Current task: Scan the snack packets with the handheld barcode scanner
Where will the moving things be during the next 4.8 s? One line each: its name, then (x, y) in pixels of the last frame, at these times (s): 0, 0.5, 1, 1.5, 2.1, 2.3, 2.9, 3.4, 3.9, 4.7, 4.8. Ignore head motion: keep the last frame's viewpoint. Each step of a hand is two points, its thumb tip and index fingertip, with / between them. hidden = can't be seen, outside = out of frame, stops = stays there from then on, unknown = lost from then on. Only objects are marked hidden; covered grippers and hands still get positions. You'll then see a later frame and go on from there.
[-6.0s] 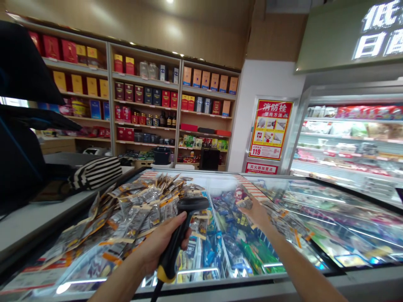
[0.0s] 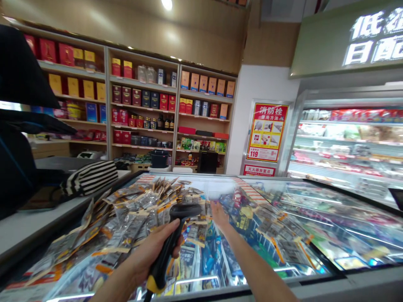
black and yellow barcode scanner: (171, 242) (186, 244) (188, 247) (186, 248) (184, 247) (186, 244) (180, 237) (173, 239) (186, 239) (188, 239) (185, 241)
clear snack packet with orange trim: hidden hidden (243, 225) (245, 227) (230, 206) (230, 206) (216, 208) (205, 209) hidden hidden hidden
clear snack packet with orange trim: hidden hidden hidden hidden hidden hidden hidden hidden (253, 213) (230, 203) (226, 204)
left hand: (178, 221)/(182, 235) (192, 226)/(196, 239) (194, 227)/(198, 239) (192, 227)/(196, 240) (191, 227)/(196, 239) (192, 223)/(199, 235) (185, 217)/(192, 227) (178, 219)/(183, 232) (191, 219)/(198, 229) (189, 223)/(198, 234) (188, 221)/(198, 232)
right hand: (213, 204)/(215, 202) (271, 233)/(272, 222) (249, 217)/(247, 209) (249, 225)/(245, 224) (233, 207)/(233, 205) (232, 207)/(232, 204) unknown

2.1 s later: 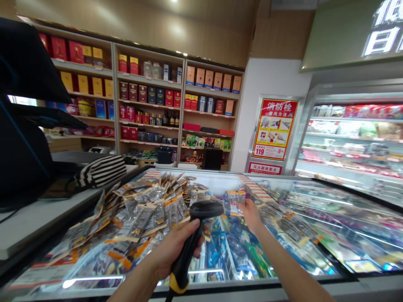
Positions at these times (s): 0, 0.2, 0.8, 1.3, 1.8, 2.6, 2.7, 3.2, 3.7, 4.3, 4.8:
black and yellow barcode scanner: (192, 240) (194, 237) (188, 229) (181, 232) (193, 232) (196, 232) (192, 234) (188, 229) (170, 228) (185, 230) (194, 230)
clear snack packet with orange trim: (236, 202) (236, 202) (222, 204) (211, 205) hidden hidden hidden hidden hidden hidden hidden
clear snack packet with orange trim: hidden hidden hidden hidden (260, 211) (236, 199) (232, 200) (226, 202) (216, 201) hidden hidden
left hand: (199, 221)/(204, 233) (199, 217)/(206, 229) (193, 211)/(200, 221) (185, 213)/(191, 225) (199, 213)/(205, 224) (197, 217)/(206, 228) (195, 214)/(205, 226) (191, 208)/(202, 218) (175, 208)/(181, 219) (191, 211)/(196, 224) (199, 212)/(205, 222)

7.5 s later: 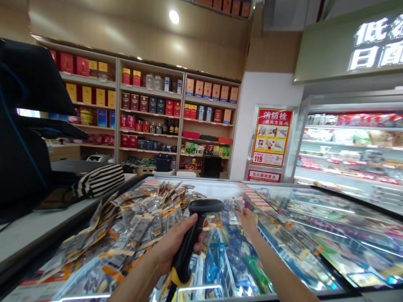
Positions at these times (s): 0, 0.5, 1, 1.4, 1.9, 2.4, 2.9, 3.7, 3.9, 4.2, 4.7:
black and yellow barcode scanner: (192, 237) (176, 240) (182, 241) (187, 243) (185, 244) (181, 245) (180, 244) (201, 240) (199, 241) (198, 239) (195, 239)
clear snack packet with orange trim: (234, 210) (210, 215) hidden hidden hidden hidden hidden hidden hidden hidden hidden
clear snack packet with orange trim: hidden hidden hidden hidden (251, 234) (241, 229) (243, 231) (241, 211) (240, 211) (239, 210) (236, 208)
left hand: (196, 217)/(204, 228) (181, 217)/(188, 228) (188, 221)/(193, 233) (194, 222)/(200, 234) (190, 223)/(196, 235) (186, 223)/(193, 236) (185, 223)/(191, 236) (206, 218)/(213, 232) (203, 218)/(213, 231) (203, 219)/(209, 232) (198, 219)/(206, 232)
right hand: (238, 212)/(237, 212) (216, 210)/(215, 207) (261, 222)/(262, 215) (257, 233)/(252, 232) (255, 230)/(262, 228) (249, 229)/(248, 225) (247, 232)/(246, 229) (244, 213)/(243, 210) (243, 213)/(242, 209) (241, 213)/(241, 209) (239, 211)/(239, 207)

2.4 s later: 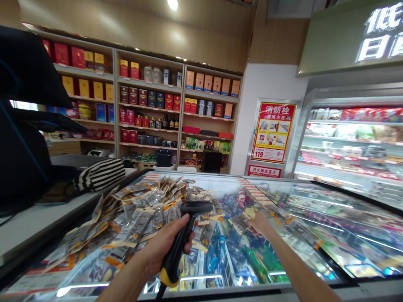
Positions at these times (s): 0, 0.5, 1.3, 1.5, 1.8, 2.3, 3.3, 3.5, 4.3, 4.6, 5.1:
black and yellow barcode scanner: (182, 237) (181, 236) (203, 233) (201, 233) (199, 231) (196, 231) (188, 227) (183, 227) (195, 225) (189, 228) (183, 232)
clear snack packet with orange trim: (241, 221) (244, 224) (241, 205) (241, 204) (239, 204) (237, 202) hidden hidden hidden hidden hidden
left hand: (188, 216)/(194, 228) (187, 215)/(192, 229) (207, 211)/(214, 224) (204, 211)/(214, 224) (204, 212)/(211, 225) (200, 212)/(207, 225) (193, 209)/(201, 218) (190, 209)/(196, 218) (202, 208)/(205, 217) (195, 212)/(199, 223) (188, 213)/(195, 224)
right hand: (250, 222)/(248, 218) (247, 224)/(247, 222) (244, 207)/(243, 203) (244, 207)/(243, 202) (242, 206)/(242, 203) (239, 205)/(239, 201) unknown

